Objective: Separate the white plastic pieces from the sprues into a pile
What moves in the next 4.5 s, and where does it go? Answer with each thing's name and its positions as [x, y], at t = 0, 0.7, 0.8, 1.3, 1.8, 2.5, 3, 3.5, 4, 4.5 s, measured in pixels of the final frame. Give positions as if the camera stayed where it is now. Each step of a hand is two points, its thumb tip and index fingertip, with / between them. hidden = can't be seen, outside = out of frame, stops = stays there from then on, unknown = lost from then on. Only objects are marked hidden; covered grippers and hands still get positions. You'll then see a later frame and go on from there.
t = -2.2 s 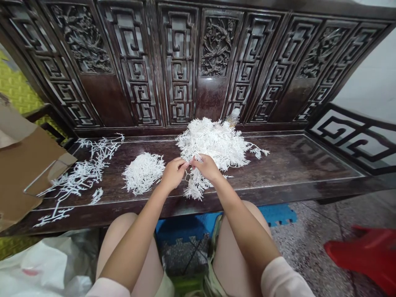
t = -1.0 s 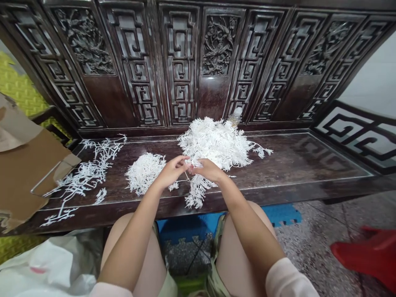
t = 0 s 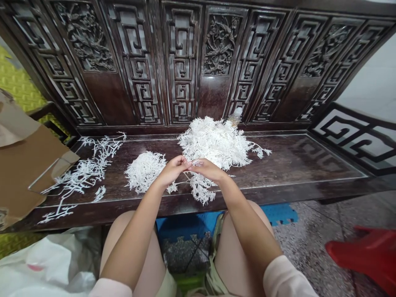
left hand: [192, 163]/[188, 165] [184, 156]/[185, 163] [182, 154]/[184, 160] [158, 149]/[161, 152] [151, 164]/[149, 166] [196, 164]/[195, 171] [187, 155]/[188, 158] [171, 152]/[173, 154] [152, 164]/[151, 167] [153, 157]/[154, 159]
right hand: [189, 167]/[186, 169] [188, 164]/[186, 168] [187, 163]/[185, 167] [196, 158]/[194, 164] [194, 167]/[192, 171] [193, 168]/[192, 171] [191, 162]/[188, 167] [190, 164]/[186, 169] [194, 169]/[200, 174] [197, 167]/[197, 171]

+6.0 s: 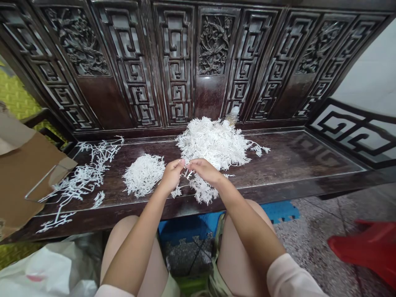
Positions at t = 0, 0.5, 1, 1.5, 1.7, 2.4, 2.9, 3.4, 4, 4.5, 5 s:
white plastic sprue with leafy pieces: [200, 186] [198, 186] [196, 186] [200, 182] [202, 180] [200, 178] [197, 178] [196, 179] [195, 180] [195, 183] [201, 185]
left hand: [185, 159]/[185, 170] [180, 159]/[180, 171] [161, 155]/[161, 166] [151, 170]/[149, 171] [154, 173]/[151, 172] [193, 169]/[193, 166] [189, 166]/[190, 163] [190, 166]/[184, 170] [188, 164]/[189, 172] stops
right hand: [187, 166]/[189, 172] [187, 165]/[192, 172] [187, 164]/[190, 170] [198, 157]/[200, 162] [201, 153]/[203, 160] [199, 159]/[197, 158] [196, 165]/[191, 158] [193, 166]/[185, 161] [191, 161]/[189, 165] [191, 164]/[190, 164] [190, 163]/[190, 166]

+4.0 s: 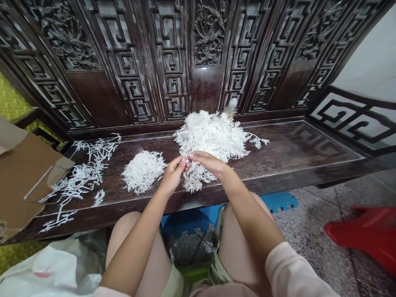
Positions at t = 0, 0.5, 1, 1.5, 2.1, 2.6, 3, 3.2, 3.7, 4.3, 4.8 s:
left hand: [186, 159]/[187, 167] [183, 158]/[185, 166] [183, 159]/[186, 164] [188, 163]/[188, 167] [186, 162]/[185, 169] [183, 161]/[182, 169] [145, 171]/[143, 168] [153, 162]/[153, 162] [185, 161]/[186, 162] [180, 154]/[182, 157] [188, 163]/[188, 160]
right hand: [189, 155]/[187, 160] [188, 158]/[187, 158] [187, 158]/[188, 160] [188, 161]/[188, 163] [188, 159]/[188, 161] [198, 150]/[199, 152] [189, 155]/[194, 158] [190, 153]/[194, 156] [190, 150]/[193, 154] [184, 165]/[185, 157] [188, 161]/[190, 158]

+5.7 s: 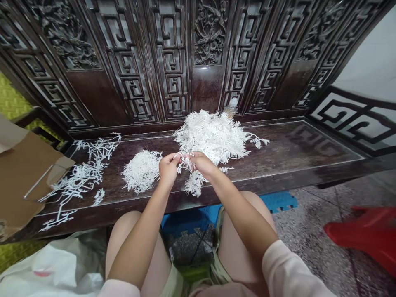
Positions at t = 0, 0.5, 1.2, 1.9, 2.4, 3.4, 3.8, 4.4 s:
white plastic sprue with leafy pieces: [194, 177] [203, 170] [201, 176] stops
left hand: [179, 154]/[181, 159] [147, 153]/[147, 156] [156, 154]/[156, 153] [182, 155]/[183, 160] [192, 166]/[189, 163] [186, 157]/[184, 160] [184, 155]/[182, 159] [151, 166]/[146, 162]
right hand: [183, 155]/[186, 160] [204, 144]/[205, 152] [189, 159]/[192, 156] [188, 163]/[188, 157] [190, 162]/[192, 158] [187, 162]/[186, 165] [185, 161]/[186, 166] [187, 163]/[186, 167]

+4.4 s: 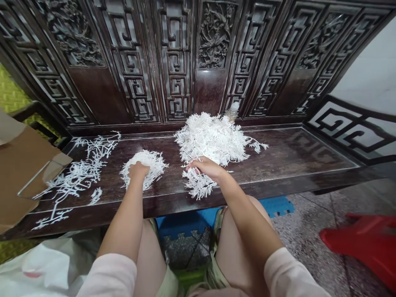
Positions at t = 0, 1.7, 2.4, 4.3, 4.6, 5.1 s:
left hand: [152, 166]/[146, 162] [145, 168]/[143, 168] [192, 165]/[190, 167] [149, 165]/[145, 167] [184, 163]/[180, 156] [193, 164]/[190, 168]
right hand: [190, 165]/[188, 169] [193, 161]/[189, 164] [193, 159]/[192, 158] [196, 157]/[198, 156] [192, 159]/[195, 157] [192, 160]/[195, 159]

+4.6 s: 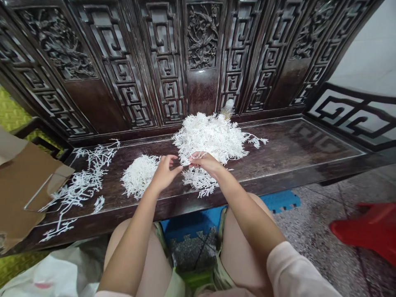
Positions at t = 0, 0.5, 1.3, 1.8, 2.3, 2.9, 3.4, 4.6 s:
left hand: [180, 165]/[176, 159] [189, 166]/[187, 169] [192, 165]/[193, 172] [186, 165]/[185, 174] [184, 165]/[186, 174] [169, 161]/[174, 169] [180, 168]/[184, 174] [184, 168]/[183, 177]
right hand: [188, 160]/[190, 159] [187, 162]/[191, 160] [186, 159]/[191, 159] [186, 157]/[187, 159] [194, 151]/[197, 152] [185, 153]/[189, 149] [179, 163]/[179, 167] [184, 163]/[187, 169]

